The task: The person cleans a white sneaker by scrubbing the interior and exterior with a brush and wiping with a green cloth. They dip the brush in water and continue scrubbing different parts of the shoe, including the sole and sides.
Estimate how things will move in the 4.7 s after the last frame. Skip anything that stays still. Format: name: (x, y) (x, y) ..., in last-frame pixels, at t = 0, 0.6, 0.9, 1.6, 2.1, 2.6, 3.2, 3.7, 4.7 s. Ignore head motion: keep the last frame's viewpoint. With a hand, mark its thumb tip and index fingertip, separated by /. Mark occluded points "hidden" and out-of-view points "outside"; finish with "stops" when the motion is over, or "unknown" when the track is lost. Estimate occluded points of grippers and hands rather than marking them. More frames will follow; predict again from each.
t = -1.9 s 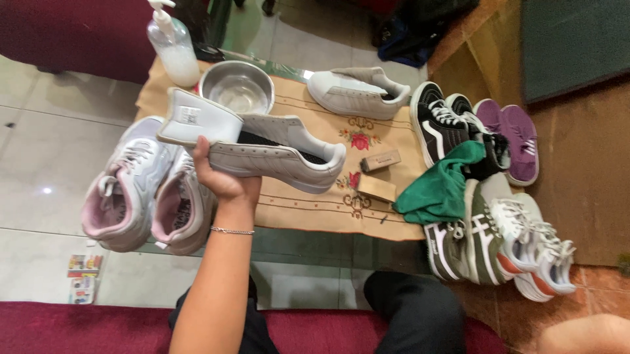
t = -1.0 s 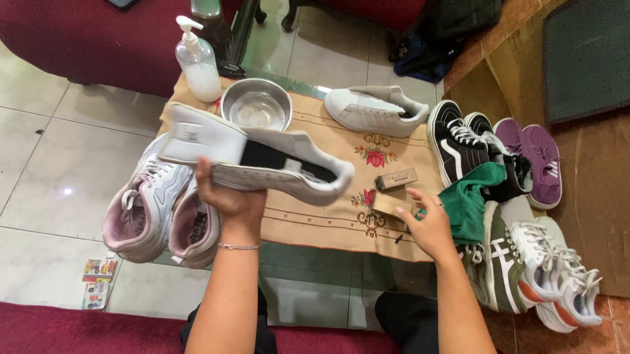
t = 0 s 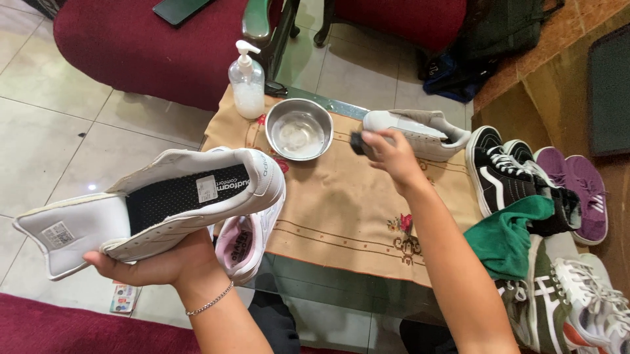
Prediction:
white laceless sneaker with black insole: (172, 205) (175, 201) (177, 200) (173, 202) (176, 203) (203, 195) (228, 196) (318, 204) (377, 267)
wooden brush with black bristles: (366, 144) (306, 112) (290, 112) (293, 122) (293, 123) (305, 123) (332, 130) (480, 181) (441, 306)
left hand: (88, 256)/(108, 187) (93, 248)/(123, 184) (94, 245)/(124, 181) (91, 249)/(113, 185) (94, 246)/(126, 179) (120, 215)/(136, 172) (147, 223)/(180, 155) (268, 177)/(291, 151) (386, 255)/(385, 230)
right hand: (365, 135)/(374, 133) (295, 128)/(318, 94) (278, 125)/(301, 93) (280, 129)/(306, 111) (282, 134)/(308, 116) (293, 121)/(319, 107) (318, 124)/(344, 117) (510, 175)/(467, 161) (402, 317)/(423, 287)

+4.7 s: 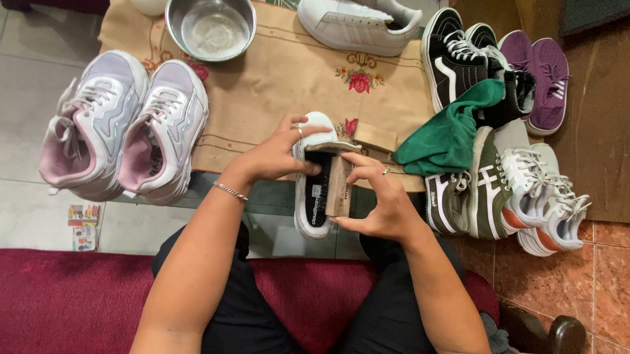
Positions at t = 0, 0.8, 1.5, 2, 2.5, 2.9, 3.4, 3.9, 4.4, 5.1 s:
wooden brush with black bristles: (338, 187) (314, 194) (317, 189) (313, 201) (319, 200) (325, 184) (326, 175) (328, 180) (321, 186) (321, 182)
left hand: (321, 161)/(323, 136) (303, 175)/(324, 129) (301, 167)/(330, 135) (301, 166)/(329, 138) (303, 164)/(331, 136) (304, 163)/(332, 138) (307, 164)/(334, 137) (308, 165)/(333, 133) (311, 165)/(333, 125) (313, 168)/(336, 128)
right hand: (334, 217)/(350, 184) (320, 218)/(319, 182) (321, 209)/(329, 182) (313, 223)/(323, 189) (321, 224)/(332, 191) (326, 207)/(334, 190) (327, 203)/(338, 185) (327, 210)/(327, 177) (320, 213)/(319, 175) (319, 199)/(320, 161)

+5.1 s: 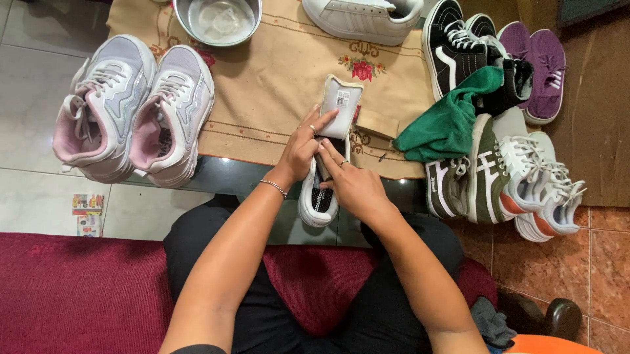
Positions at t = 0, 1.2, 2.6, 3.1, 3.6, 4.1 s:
wooden brush with black bristles: (324, 164) (333, 151) (333, 156) (333, 169) (333, 163) (331, 158)
left hand: (315, 151)/(339, 112) (316, 148)/(336, 106) (317, 150)/(326, 107) (320, 155)/(333, 111) stops
right hand: (322, 181)/(323, 145) (335, 176)/(335, 143) (335, 191)/(332, 164) (343, 193)/(332, 173) (340, 185)/(328, 151) (332, 177)/(326, 151)

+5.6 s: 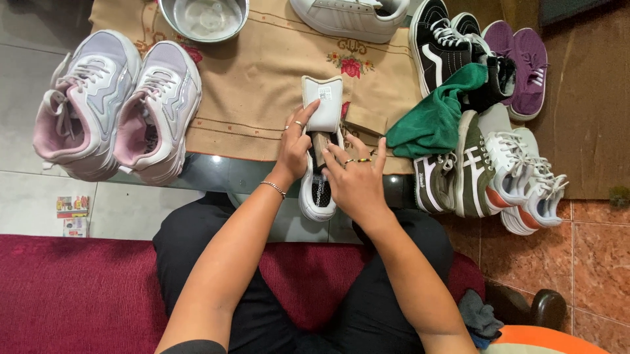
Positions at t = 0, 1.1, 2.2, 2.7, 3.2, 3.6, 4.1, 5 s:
white laceless sneaker with black insole: (319, 155) (318, 154) (320, 155) (320, 152) (323, 148) (333, 129) (344, 144) (356, 123)
wooden brush with black bristles: (322, 149) (328, 156) (326, 153) (323, 158) (339, 141) (363, 142) (364, 151) (372, 146)
left hand: (307, 146)/(318, 101) (308, 145)/(320, 99) (308, 145)/(322, 101) (308, 143)/(323, 100) (295, 102)/(302, 87) (326, 111)/(348, 129) (338, 126)/(352, 148) (345, 115)/(356, 131)
right hand: (323, 172)/(325, 151) (324, 177)/(327, 155) (335, 164)/(325, 144) (322, 189)/(323, 147) (338, 161)/(333, 121) (348, 164)/(360, 113) (349, 175)/(370, 150) (351, 156)/(374, 123)

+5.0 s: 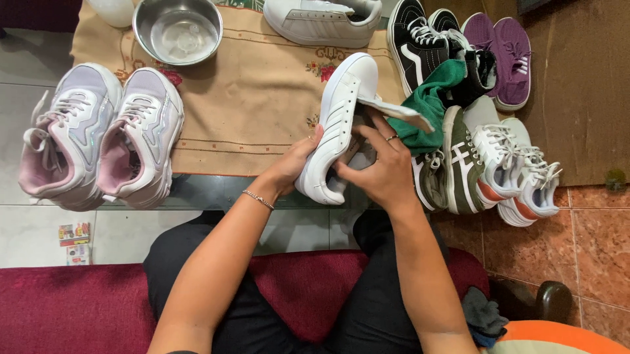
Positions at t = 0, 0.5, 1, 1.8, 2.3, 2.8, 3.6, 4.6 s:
wooden brush with black bristles: (352, 152) (351, 153) (359, 148) (340, 186) (367, 152) (334, 169) (342, 176) (350, 152)
left hand: (325, 124)/(339, 138) (328, 123)/(338, 133) (331, 121)/(337, 124) (329, 127)/(334, 125) (338, 131)/(346, 132) (322, 124)/(329, 127) (334, 132)/(333, 124) (334, 125)/(352, 152)
right hand: (334, 165)/(353, 130) (335, 181)/(370, 157) (338, 175)/(372, 151) (348, 204)/(370, 163) (345, 161)/(388, 155) (339, 189)/(369, 156) (340, 193)/(364, 160) (339, 189)/(390, 163)

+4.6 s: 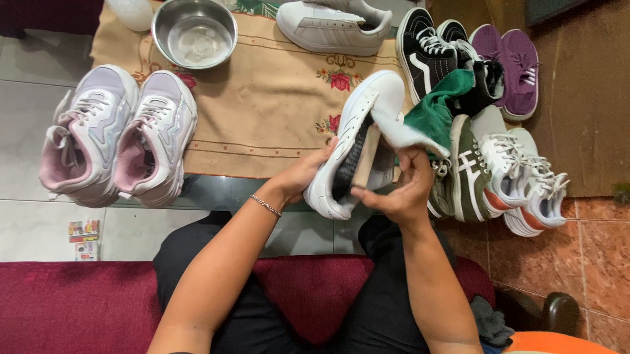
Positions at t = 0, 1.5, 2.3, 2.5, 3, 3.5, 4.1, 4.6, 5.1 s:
white laceless sneaker with black insole: (354, 143) (304, 95) (325, 157) (318, 160) (265, 117) (259, 115) (321, 136) (269, 120) (290, 132)
green cloth: (434, 110) (434, 110) (434, 110) (434, 110) (434, 110) (464, 108) (328, 177) (287, 166) (308, 172)
left hand: (345, 131)/(361, 158) (282, 88)/(322, 101) (312, 160)/(316, 124) (333, 150)/(316, 127) (255, 81)/(256, 78) (250, 88)/(236, 87) (323, 131)/(304, 123) (265, 113)/(247, 111) (279, 115)/(270, 119)
right hand: (349, 193)/(400, 169) (366, 180)/(392, 159) (373, 121)/(361, 148) (357, 119)/(353, 148) (409, 159)/(426, 120) (474, 123)/(491, 124) (292, 218)/(295, 178) (250, 222)/(276, 173) (268, 221)/(309, 188)

